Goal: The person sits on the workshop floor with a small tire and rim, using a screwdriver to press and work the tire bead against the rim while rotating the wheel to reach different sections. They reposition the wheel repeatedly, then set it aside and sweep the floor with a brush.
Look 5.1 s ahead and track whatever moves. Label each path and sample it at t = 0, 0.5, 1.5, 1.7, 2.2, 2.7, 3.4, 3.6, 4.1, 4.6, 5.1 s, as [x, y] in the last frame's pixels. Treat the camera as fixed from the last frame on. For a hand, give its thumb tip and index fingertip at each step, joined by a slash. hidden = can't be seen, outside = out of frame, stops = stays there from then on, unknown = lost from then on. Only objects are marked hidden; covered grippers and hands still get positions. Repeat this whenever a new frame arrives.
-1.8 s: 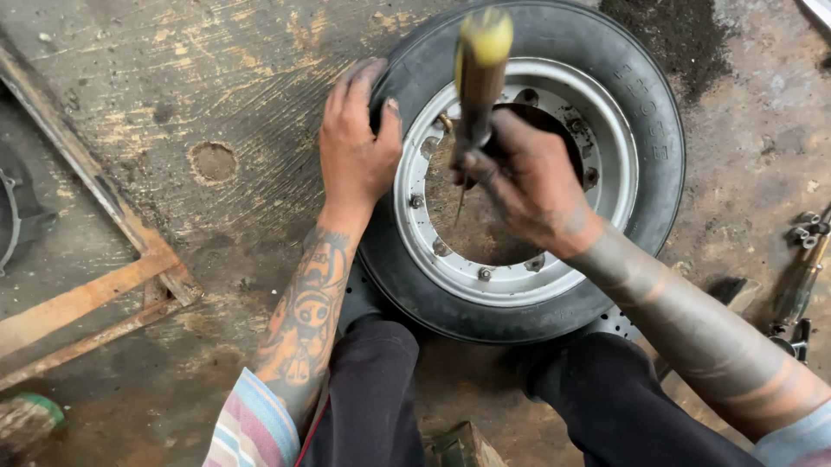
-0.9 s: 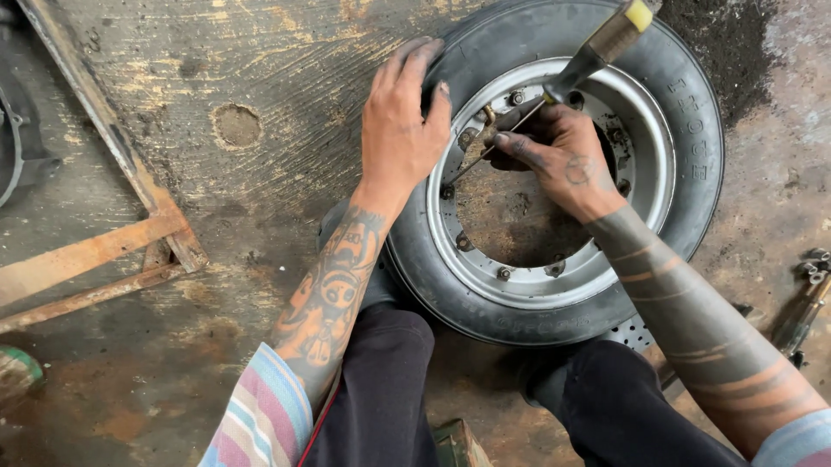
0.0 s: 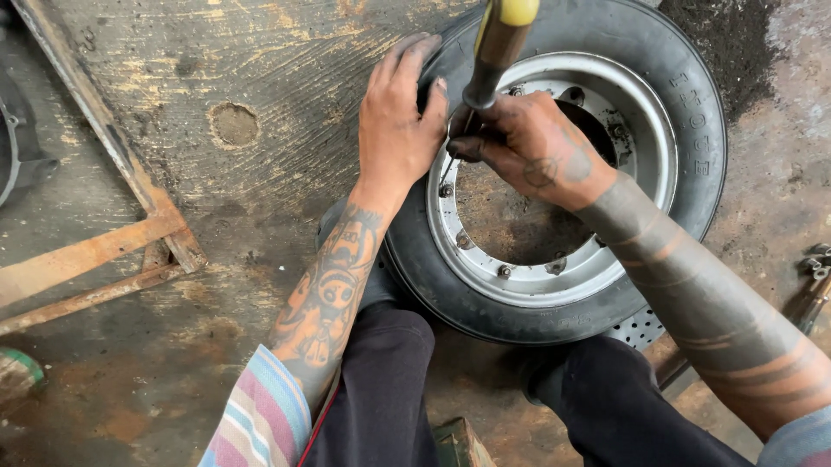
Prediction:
yellow and black screwdriver: [482, 91] [495, 93] [492, 84] [499, 77] [508, 78] [515, 75] [497, 127] [521, 153] [672, 283] [653, 314] [628, 343]
left hand: [436, 88]/[434, 41] [428, 84]/[435, 43] [428, 86]/[432, 44] [428, 87]/[432, 45] [428, 87]/[432, 45] [429, 87]/[434, 44] [430, 88]/[434, 45] [430, 87]/[435, 46] [435, 80]/[442, 40] [436, 75]/[445, 32] [433, 71]/[441, 28]
right hand: [464, 149]/[462, 139] [469, 154]/[468, 144] [469, 145]/[472, 134] [473, 141]/[476, 128] [482, 142]/[482, 128] [479, 142]/[482, 129] [473, 180]/[467, 168] [493, 203]/[487, 188] [607, 292]/[610, 282] [594, 309]/[588, 298] [578, 333]/[567, 315]

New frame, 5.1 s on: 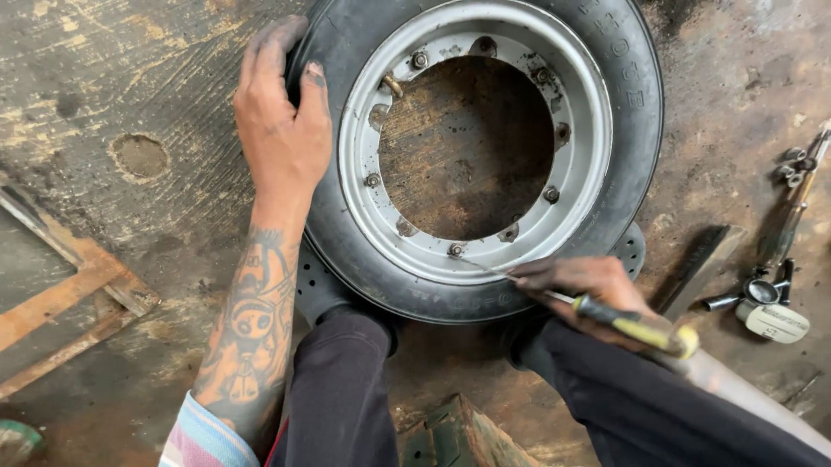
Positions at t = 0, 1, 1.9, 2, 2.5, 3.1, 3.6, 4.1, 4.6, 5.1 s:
yellow and black screwdriver: [591, 307] [585, 288] [597, 269] [589, 292] [564, 342] [571, 340] [692, 247] [662, 206] [664, 204] [659, 174]
right hand: [539, 306]/[524, 291] [532, 292]/[521, 279] [548, 278]/[534, 268] [545, 288]/[523, 279] [540, 328]/[511, 305] [543, 323]/[516, 305] [610, 262]/[590, 250] [608, 228]/[601, 212] [621, 205]/[612, 203] [616, 188]/[615, 179]

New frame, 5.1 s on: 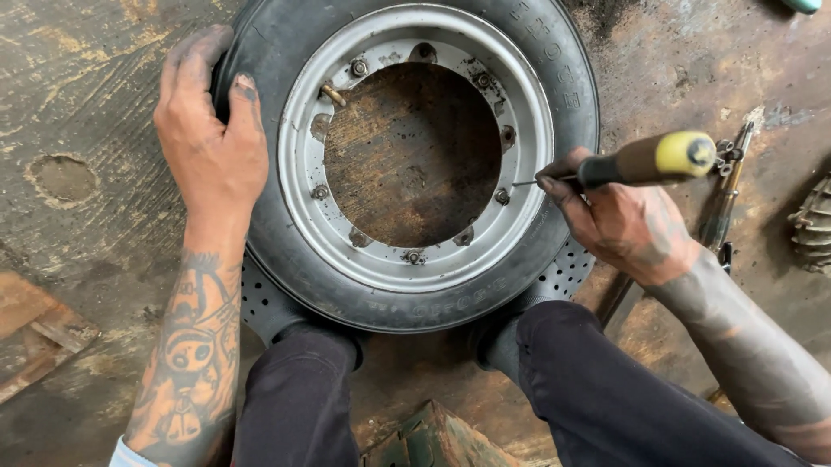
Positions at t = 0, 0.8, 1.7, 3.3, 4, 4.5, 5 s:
small black tire on silver rim: [415, 149] [414, 149] [413, 152] [405, 154] [413, 133] stops
yellow and black screwdriver: [597, 171] [574, 168] [588, 183] [610, 221] [605, 201] [611, 210] [605, 205]
left hand: [240, 85]/[229, 37] [237, 85]/[226, 37] [240, 86]/[230, 39] [281, 100]/[251, 36] [290, 66]/[254, 13] [292, 62]/[267, 1] [290, 62]/outside
right hand: [558, 186]/[558, 178] [543, 186]/[550, 185] [561, 207]/[564, 183] [566, 214]/[541, 189] [553, 200]/[540, 186] [552, 186]/[549, 173] [564, 188]/[567, 165]

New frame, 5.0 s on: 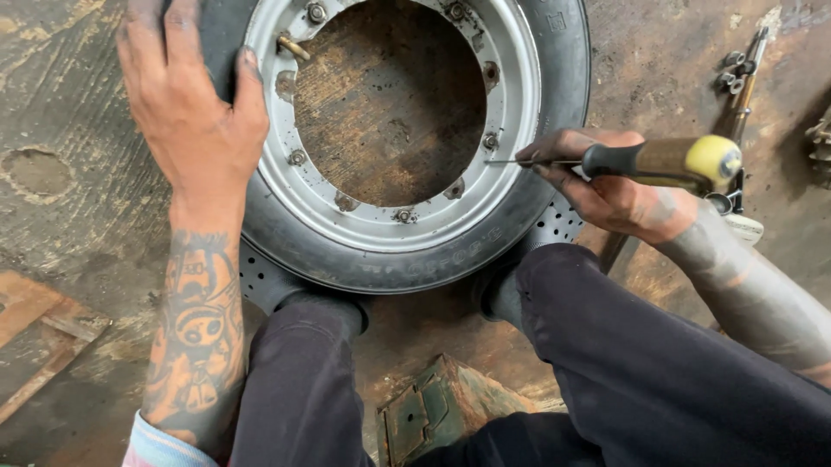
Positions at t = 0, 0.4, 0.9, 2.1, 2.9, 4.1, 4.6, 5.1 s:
small black tire on silver rim: [391, 105] [387, 114] [388, 112] [376, 123] [357, 146] [350, 138] [435, 233] [332, 120]
yellow and black screwdriver: [601, 161] [609, 146] [604, 165] [702, 101] stops
left hand: [245, 55]/outside [242, 65]/[191, 1] [239, 63]/[193, 2] [133, 134]/[147, 105] [184, 202]/[180, 180] [163, 254]/[121, 220] [31, 415]/outside [129, 143]/outside
right hand: [566, 145]/[564, 119] [553, 151]/[547, 144] [547, 144]/[546, 135] [568, 57]/[550, 77] [532, 142]/[566, 73] [536, 186]/[576, 109] [732, 132]/[687, 66] [526, 70]/[531, 78]

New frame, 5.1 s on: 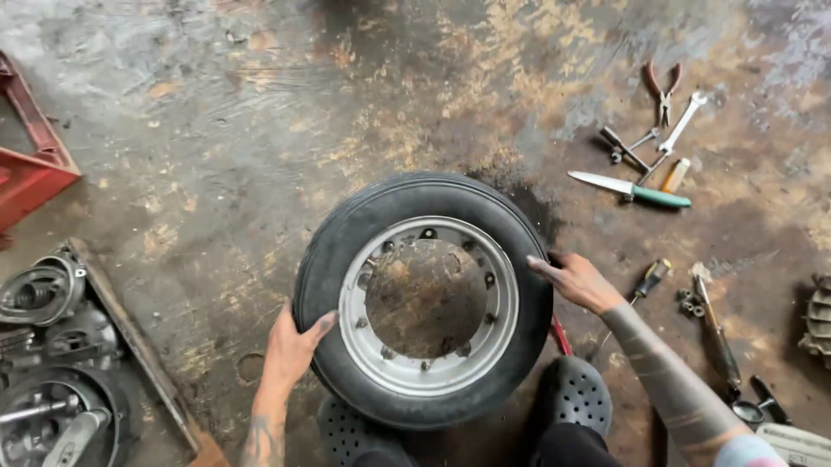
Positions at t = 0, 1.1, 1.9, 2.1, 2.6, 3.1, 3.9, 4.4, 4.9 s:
small black tire on silver rim: [425, 302] [384, 219] [351, 223] [362, 217] [448, 193] [452, 190] [455, 184] stops
yellow and black screwdriver: [638, 296] [638, 296] [638, 296] [628, 257] [699, 198] [596, 126] [591, 118] [594, 118] [597, 131]
left hand: [343, 314]/[299, 301] [314, 216]/[264, 174] [262, 239]/[276, 246] [281, 215]/[262, 239] [399, 178]/[348, 102] [419, 171]/[370, 88] [422, 160]/[380, 75] [419, 160]/[378, 75] [430, 160]/[393, 74]
right hand: [529, 267]/[541, 271] [525, 252]/[527, 260] [611, 295]/[618, 305] [583, 290]/[602, 306] [567, 203]/[567, 198] [496, 140]/[493, 131] [496, 129]/[491, 123] [498, 131]/[492, 125] [499, 142]/[498, 132]

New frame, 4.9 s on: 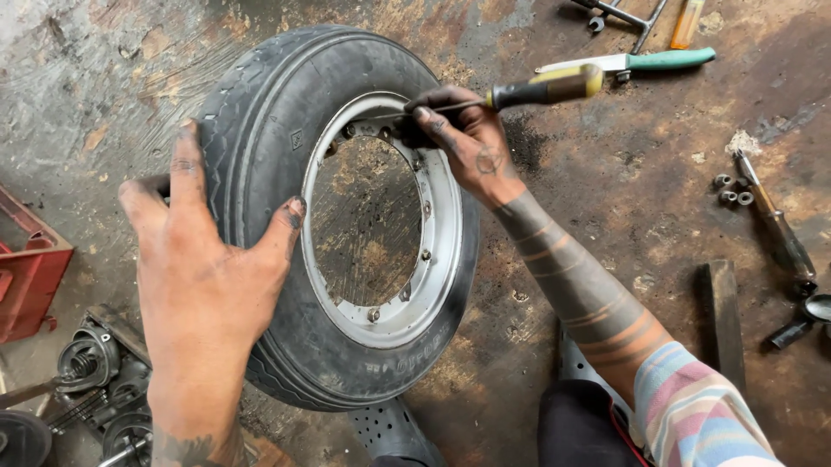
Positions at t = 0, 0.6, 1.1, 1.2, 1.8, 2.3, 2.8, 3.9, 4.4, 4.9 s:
yellow and black screwdriver: [499, 97] [499, 106] [496, 131] [498, 125] [504, 139] [518, 178] [496, 189] [499, 207] [497, 202] [507, 252]
left hand: [289, 210]/[184, 126] [289, 209]/[185, 124] [289, 210]/[184, 125] [289, 209]/[182, 123] [285, 214]/[176, 126] [279, 216]/[175, 130] [277, 216]/[172, 130] [276, 220]/[167, 136] [278, 223]/[170, 140] [272, 225]/[168, 145]
right hand: [422, 120]/[416, 106] [421, 124]/[415, 108] [418, 135]/[411, 123] [418, 137]/[410, 125] [473, 141]/[432, 122] [468, 175]/[446, 159] [450, 180]/[438, 169] [458, 203]/[449, 196] [458, 204]/[447, 193] [459, 274]/[461, 272]

